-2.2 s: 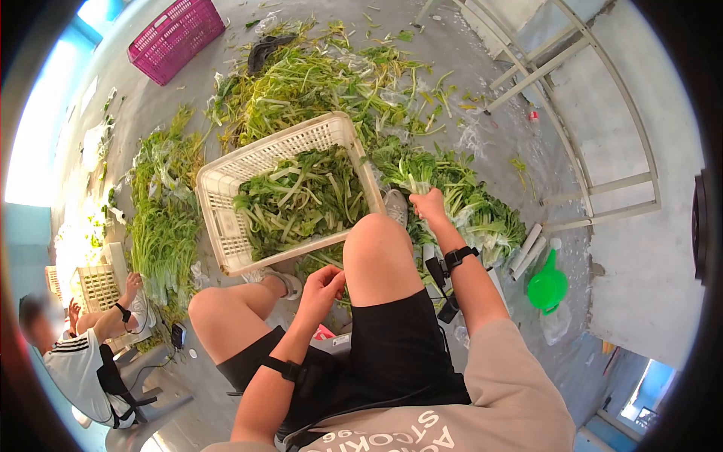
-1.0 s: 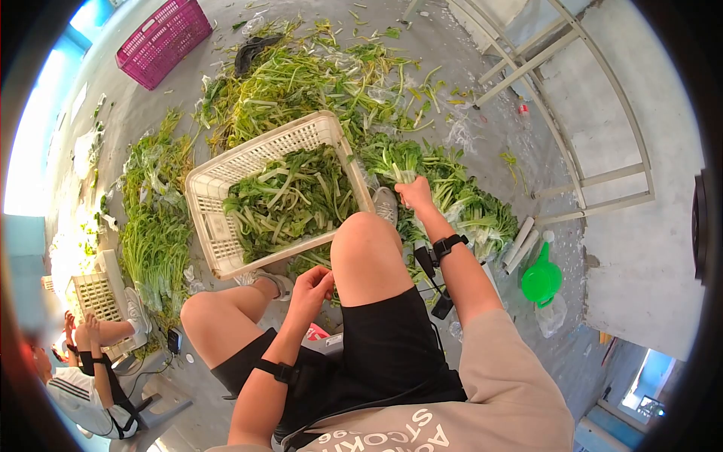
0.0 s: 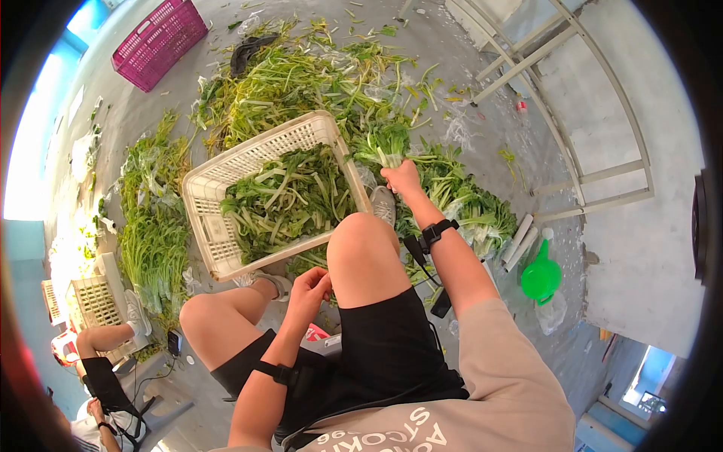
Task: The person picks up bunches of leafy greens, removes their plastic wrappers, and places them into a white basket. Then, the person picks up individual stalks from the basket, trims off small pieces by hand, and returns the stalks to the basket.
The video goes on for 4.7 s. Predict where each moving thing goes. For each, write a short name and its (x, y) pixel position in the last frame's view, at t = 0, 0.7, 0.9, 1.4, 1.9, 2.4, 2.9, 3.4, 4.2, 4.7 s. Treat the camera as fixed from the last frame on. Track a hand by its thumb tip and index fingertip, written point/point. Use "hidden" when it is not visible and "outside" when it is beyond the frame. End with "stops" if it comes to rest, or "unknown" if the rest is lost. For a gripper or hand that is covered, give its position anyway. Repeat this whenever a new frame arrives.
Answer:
bunch of leafy greens: (387, 147) (359, 159) (359, 159) hidden hidden hidden hidden hidden hidden hidden
bundle of leafy stalks: hidden hidden hidden hidden hidden (233, 171) (170, 197) (160, 198) (172, 184) (178, 194)
left hand: (331, 275)/(334, 282) (309, 262)/(314, 269) (217, 187)/(230, 191) (168, 182)/(176, 184) (168, 187)/(174, 188) (173, 182)/(182, 184) (158, 187)/(167, 181) (160, 194)/(166, 193) (183, 177)/(189, 184) (180, 182)/(187, 183)
right hand: (384, 173)/(394, 169) (375, 173)/(378, 171) (352, 137)/(357, 140) (272, 172)/(274, 159) (275, 196)/(271, 190) (238, 164)/(237, 162) (199, 178)/(190, 175) (275, 199)/(278, 194) (202, 190)/(203, 186) (201, 179)/(194, 185)

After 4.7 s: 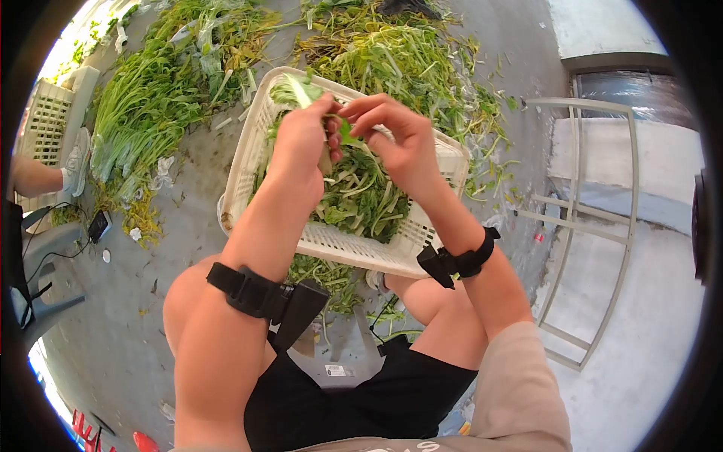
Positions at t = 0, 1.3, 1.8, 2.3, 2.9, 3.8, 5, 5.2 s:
bundle of leafy stalks: (310, 107) (292, 82) (286, 88) (303, 88) (338, 89) hidden (411, 135) (420, 138)
left hand: (328, 93)/(334, 106) (310, 79)/(329, 97) (312, 90)/(323, 92) (340, 93)/(342, 102) (370, 93)/(361, 110) (370, 102)/(364, 117) (425, 152)/(415, 154) (426, 151)/(421, 151)
right hand: (372, 129)/(360, 128) (376, 222)/(366, 209) (370, 176)/(364, 166) (395, 152)/(397, 149) (383, 156)/(380, 153) (373, 237)/(366, 228) (483, 155)/(490, 145) (450, 159)/(440, 164)

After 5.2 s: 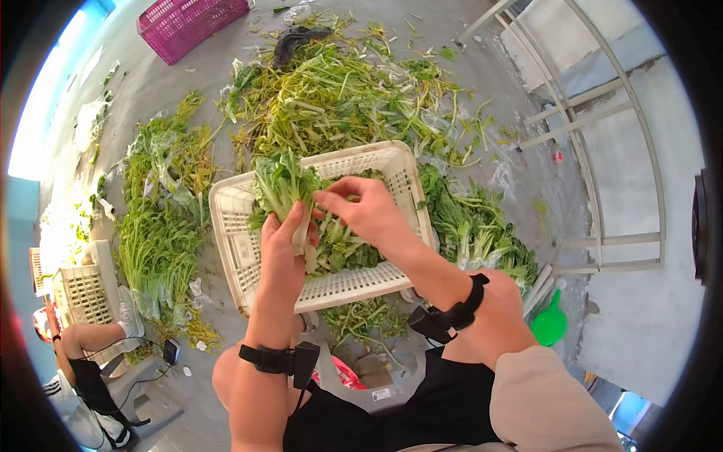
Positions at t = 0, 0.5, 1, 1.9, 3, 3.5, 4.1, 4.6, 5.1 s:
bundle of leafy stalks: (289, 198) (290, 200) (292, 196) (304, 192) (281, 211) (283, 204) (285, 208) (295, 202) (285, 202)
left hand: (299, 204)/(303, 203) (290, 204)/(300, 204) (290, 200)/(301, 197) (294, 203)/(310, 193) (274, 202)/(284, 200) (287, 202)/(296, 204) (280, 199)/(291, 199) (300, 202)/(306, 202) (293, 204)/(298, 210)
right hand: (321, 196)/(328, 199) (330, 188)/(333, 194) (310, 219)/(317, 199) (309, 221)/(318, 190) (303, 219)/(311, 194) (304, 207)/(303, 196) (305, 218)/(305, 206) (315, 205)/(316, 197) (321, 206)/(322, 197)

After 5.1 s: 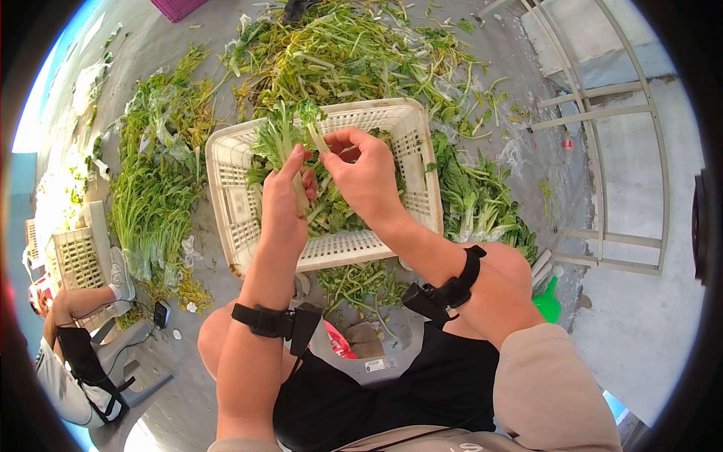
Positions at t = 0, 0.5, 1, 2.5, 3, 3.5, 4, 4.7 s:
bundle of leafy stalks: (288, 147) (284, 148) (289, 159) (182, 173) (201, 161) (272, 159) (304, 151) (267, 153)
leafy stalk with pale stem: hidden hidden hidden hidden (331, 155) (340, 146) (332, 140) (320, 151)
left hand: (297, 150)/(302, 157) (295, 149)/(306, 157) (286, 155)/(301, 156) (200, 156)/(212, 171) (218, 143)/(228, 159) (279, 146)/(294, 157) (298, 137)/(332, 129) (279, 147)/(290, 148)
right hand: (328, 152)/(330, 143) (323, 164)/(324, 153) (311, 172)/(308, 168) (349, 182)/(334, 175) (336, 160)/(340, 161) (346, 148)/(340, 142) (328, 151)/(326, 149) (326, 148)/(316, 156)

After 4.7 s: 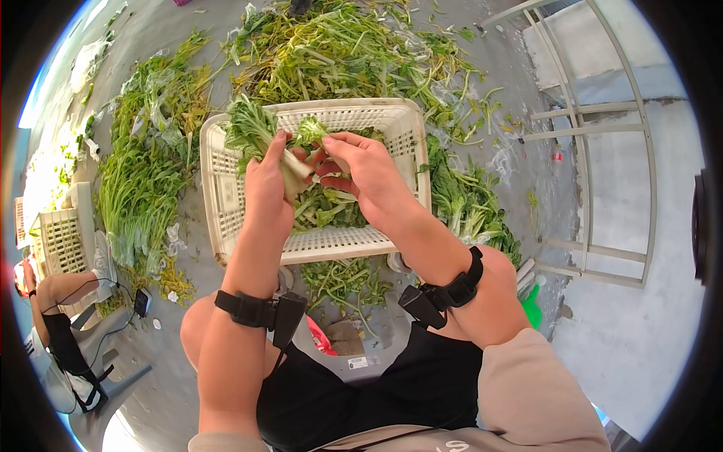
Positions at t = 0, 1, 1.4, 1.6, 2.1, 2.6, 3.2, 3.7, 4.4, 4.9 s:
bundle of leafy stalks: (267, 139) (295, 128) (264, 126) (234, 122) (181, 140) (185, 151) (194, 153) (198, 147) (183, 150) (185, 151)
left hand: (280, 134)/(289, 136) (277, 128)/(315, 131) (267, 121)/(284, 134) (237, 111)/(257, 121) (195, 132)/(204, 137) (200, 139)/(208, 150) (212, 143)/(219, 154) (213, 140)/(222, 149) (194, 137)/(202, 146) (196, 138)/(204, 147)
right hand: (328, 139)/(316, 145) (308, 160)/(309, 151) (325, 138)/(323, 139) (332, 142)/(331, 144) (319, 150)/(320, 141) (325, 180)/(310, 170) (306, 153)/(310, 130) (314, 172)/(309, 160) (330, 171)/(331, 160) (330, 191)/(324, 174)

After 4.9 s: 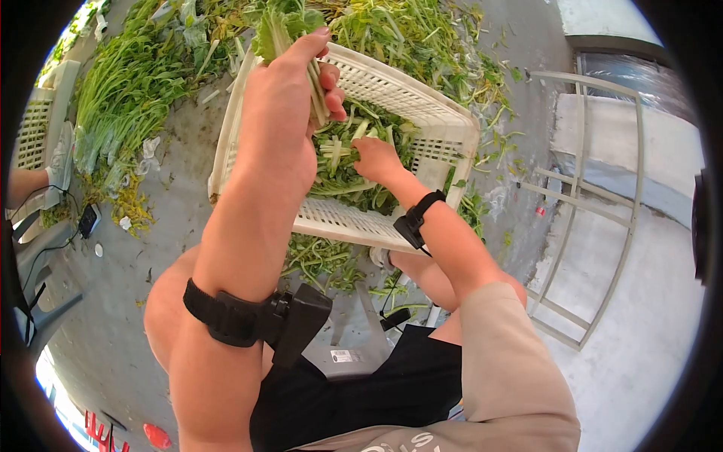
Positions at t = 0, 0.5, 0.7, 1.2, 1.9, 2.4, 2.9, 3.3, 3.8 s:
bundle of leafy stalks: (291, 43) (349, 42) (387, 61) (430, 76) (420, 98) (440, 106) (432, 102) (429, 101) (423, 102)
handful of leafy stalks: hidden (448, 141) (463, 158) (466, 141) (479, 139) (470, 136) (467, 138) (469, 135) (462, 136)
left hand: (325, 36)/(322, 54) (386, 54)/(379, 69) (423, 96)/(405, 100) (455, 112)/(434, 105) (418, 123)/(414, 121) (455, 141)/(442, 135) (447, 131)/(441, 131) (448, 133)/(438, 128) (442, 135)/(432, 130)
right hand: (358, 166)/(358, 146) (446, 171)/(446, 146) (466, 185)/(462, 154) (463, 164)/(460, 140) (475, 154)/(476, 141) (462, 154)/(462, 139) (461, 157)/(462, 140) (461, 153)/(467, 135) (458, 151)/(464, 136)

